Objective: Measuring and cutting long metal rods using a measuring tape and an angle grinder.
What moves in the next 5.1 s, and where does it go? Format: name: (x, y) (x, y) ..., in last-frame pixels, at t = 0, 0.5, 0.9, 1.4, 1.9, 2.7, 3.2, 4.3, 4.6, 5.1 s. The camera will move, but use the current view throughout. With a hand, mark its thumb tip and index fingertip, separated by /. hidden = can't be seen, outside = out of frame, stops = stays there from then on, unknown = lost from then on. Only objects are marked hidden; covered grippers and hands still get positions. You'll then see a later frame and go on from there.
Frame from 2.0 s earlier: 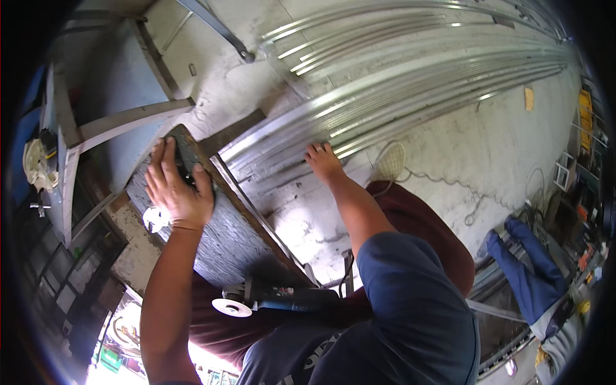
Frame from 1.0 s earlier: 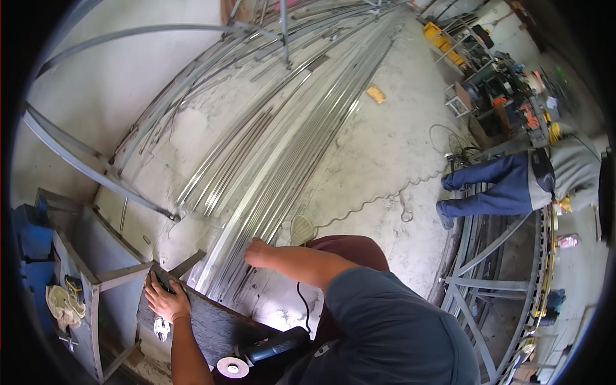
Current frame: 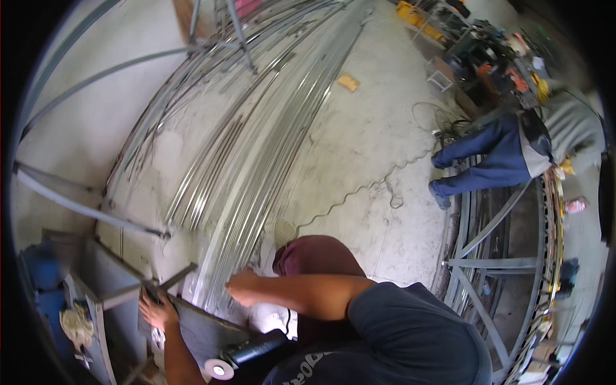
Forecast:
left hand: (158, 292)/(141, 286) (202, 363)/(171, 364) outside outside outside outside outside outside outside outside
right hand: (246, 297)/(239, 289) (222, 282)/(210, 262) (229, 256)/(222, 237) (264, 191)/(275, 182) (267, 209)/(280, 204) (264, 201)/(279, 198) (261, 203)/(275, 198) (270, 227)/(277, 213) (281, 224)/(289, 209) (274, 233)/(279, 218)

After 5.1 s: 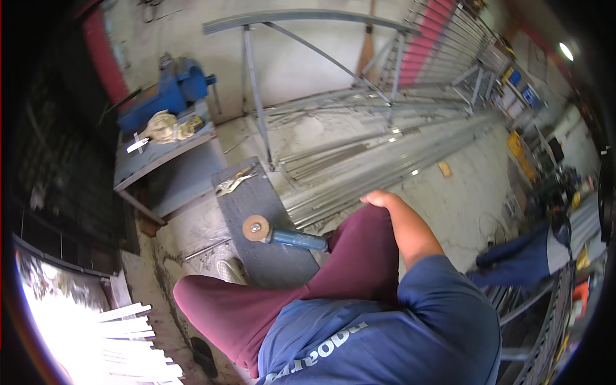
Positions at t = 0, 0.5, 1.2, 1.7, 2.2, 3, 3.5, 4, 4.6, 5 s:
long shiny round metal rod: (409, 174) (409, 174) (409, 174) (409, 174) (409, 174) (353, 219) (355, 234) (389, 198) stops
left hand: (156, 377)/(161, 373) (113, 318)/(108, 328) (231, 185)/(233, 168) (237, 167)/(230, 168) (234, 170)/(232, 169) (235, 161)/(233, 170) (235, 159)/(235, 169) (229, 157)/(231, 166) (232, 157)/(232, 168) (235, 158)/(235, 168)
right hand: (357, 200)/(362, 199) (360, 207)/(366, 207) (318, 222)/(319, 220) (310, 234)/(309, 234) (316, 229)/(314, 226) (324, 235)/(320, 231) (337, 239)/(334, 237) (315, 211)/(311, 201) (354, 189)/(354, 184) (329, 206)/(326, 200)

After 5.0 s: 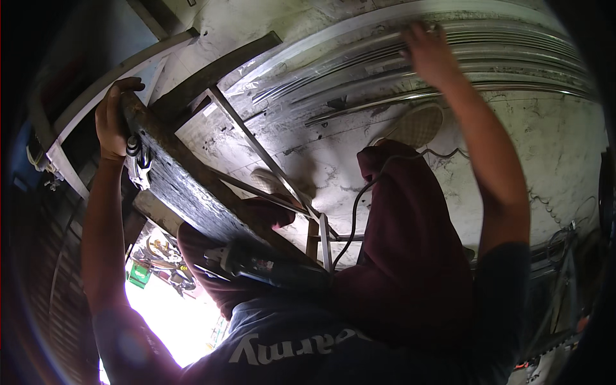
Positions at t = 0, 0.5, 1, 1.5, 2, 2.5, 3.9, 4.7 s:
left hand: (114, 89)/(137, 80) (120, 89)/(140, 84) (123, 88)/(142, 85) (128, 88)/(143, 85) (139, 85)/(144, 82) (143, 89)/(146, 85) (154, 66)/(157, 64) (149, 51)/(156, 52)
right hand: (417, 44)/(412, 26) (383, 48)/(378, 41) (447, 32)/(445, 24) (408, 88)/(410, 53) outside outside (265, 18)/outside (252, 176)/(251, 150)

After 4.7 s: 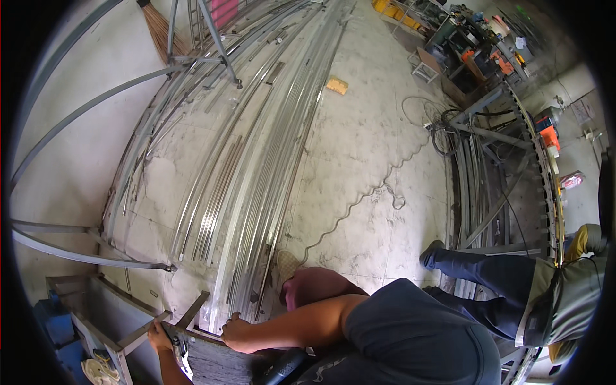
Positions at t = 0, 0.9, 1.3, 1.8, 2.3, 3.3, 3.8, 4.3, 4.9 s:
left hand: (154, 319)/(156, 324) (149, 311)/(142, 307) (150, 320)/(150, 323) (153, 321)/(154, 323) (156, 321)/(157, 323) (157, 321)/(158, 323) (158, 321)/(158, 322) (157, 318)/(157, 320) outside
right hand: (240, 344)/(231, 335) (229, 341)/(226, 331) (234, 341)/(228, 335) (233, 342)/(230, 336) (237, 343)/(233, 336) (242, 342)/(237, 335) (242, 342)/(237, 335) (240, 342)/(235, 334) (306, 301)/(299, 295)

